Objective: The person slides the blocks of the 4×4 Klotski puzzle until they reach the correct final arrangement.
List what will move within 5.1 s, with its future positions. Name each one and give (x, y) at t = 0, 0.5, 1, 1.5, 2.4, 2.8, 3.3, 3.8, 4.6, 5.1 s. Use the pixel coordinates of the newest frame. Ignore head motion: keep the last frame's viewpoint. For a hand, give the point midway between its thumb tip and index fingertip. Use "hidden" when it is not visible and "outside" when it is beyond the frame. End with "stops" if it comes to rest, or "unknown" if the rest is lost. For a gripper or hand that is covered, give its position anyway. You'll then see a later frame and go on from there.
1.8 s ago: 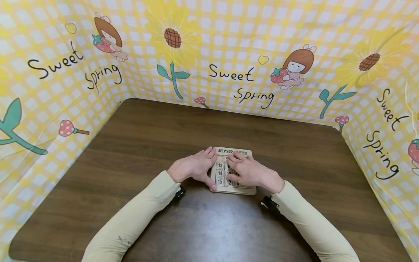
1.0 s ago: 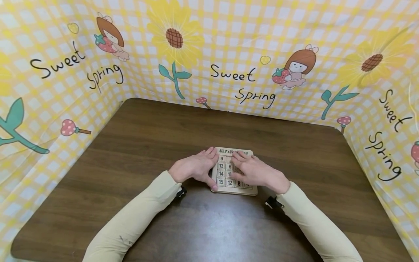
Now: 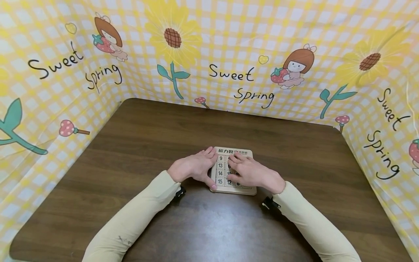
right hand: (221, 167) (228, 167) (236, 169) (228, 169) (236, 178) (236, 174) (235, 170) (238, 182) (237, 177) (241, 187)

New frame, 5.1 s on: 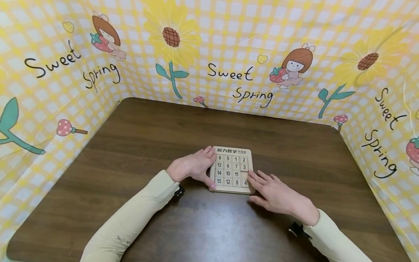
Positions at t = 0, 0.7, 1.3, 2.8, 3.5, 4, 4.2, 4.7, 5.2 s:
right hand: (240, 186) (239, 191) (238, 190) (234, 193) (230, 191) (221, 193) (222, 193) (230, 193) (224, 190)

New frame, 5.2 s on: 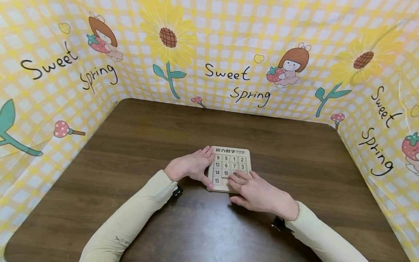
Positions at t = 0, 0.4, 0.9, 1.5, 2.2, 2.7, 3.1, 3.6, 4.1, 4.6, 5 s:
wooden number tile 15: (217, 180) (217, 181) (222, 181) (226, 182) stops
wooden number tile 14: (217, 172) (217, 172) (217, 172) (217, 172) (217, 174) (217, 181) stops
right hand: (222, 190) (213, 190) (217, 191) (219, 186) (212, 183) (211, 190) (212, 177) (211, 174) (212, 181) (212, 178) (211, 166)

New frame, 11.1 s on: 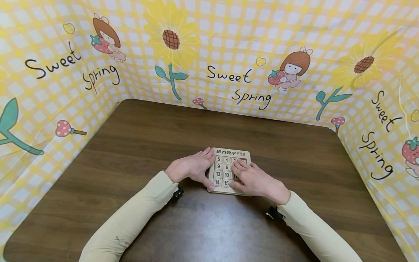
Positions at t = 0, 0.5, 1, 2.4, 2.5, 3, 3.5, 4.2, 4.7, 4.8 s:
right hand: (224, 174) (232, 179) unknown

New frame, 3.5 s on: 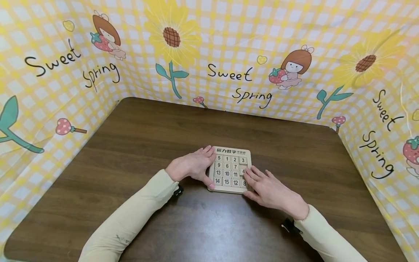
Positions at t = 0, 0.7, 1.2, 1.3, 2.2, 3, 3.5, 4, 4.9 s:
wooden number tile 8: (244, 183) (244, 183) (245, 183) (245, 183) (244, 177) stops
right hand: (236, 182) (235, 181) (237, 194) (237, 195) (237, 188) (230, 191) (226, 199) (230, 199) (232, 195)

